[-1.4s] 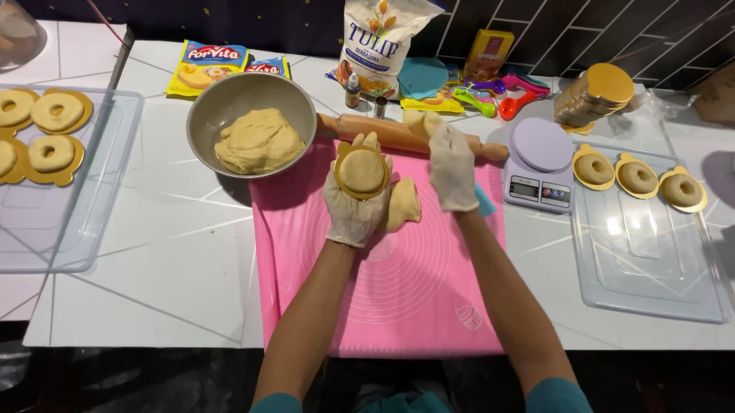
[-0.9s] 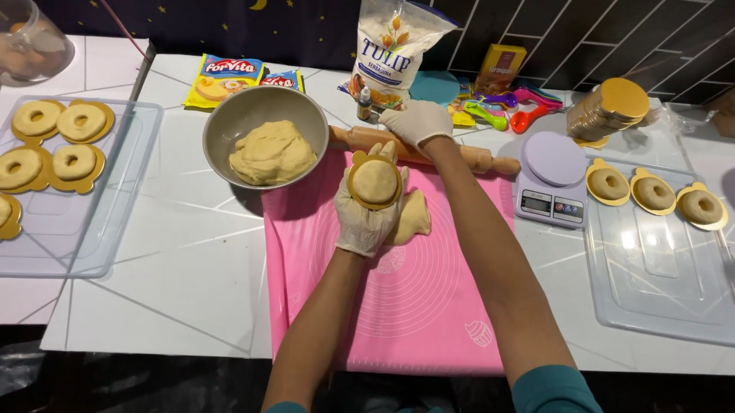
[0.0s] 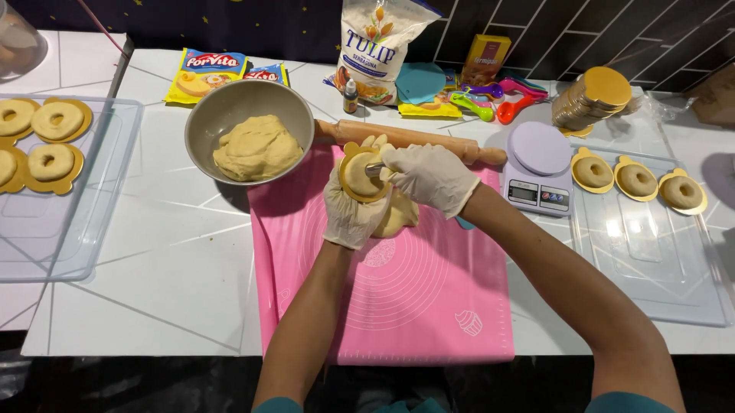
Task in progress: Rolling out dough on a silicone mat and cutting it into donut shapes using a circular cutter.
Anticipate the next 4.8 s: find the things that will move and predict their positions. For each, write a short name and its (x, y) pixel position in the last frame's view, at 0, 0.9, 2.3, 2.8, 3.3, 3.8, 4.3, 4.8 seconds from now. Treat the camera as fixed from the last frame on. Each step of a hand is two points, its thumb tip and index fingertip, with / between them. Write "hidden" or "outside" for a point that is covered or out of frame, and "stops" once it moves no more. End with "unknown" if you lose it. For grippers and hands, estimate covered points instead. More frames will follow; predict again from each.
dough donut on gold cardboard base: (363, 174) (367, 178) (360, 173) (360, 172) (353, 168) (358, 166) (402, 161) (600, 190)
small metal cylindrical cutter: (376, 171) (376, 171) (403, 132) (431, 153) (397, 157) (401, 166) stops
left hand: (344, 153)/(367, 142) (354, 157)/(373, 143) (334, 156)/(356, 144) (333, 155)/(357, 139) (328, 152)/(348, 137) (327, 154)/(345, 145) (335, 149)/(348, 138) (323, 153)/(341, 135)
right hand: (387, 176)/(398, 169) (374, 178)/(393, 169) (415, 148)/(411, 137) (442, 150)/(438, 140) (390, 165)/(401, 159) (420, 143)/(424, 144) (424, 182)/(425, 185) (597, 225)/(608, 224)

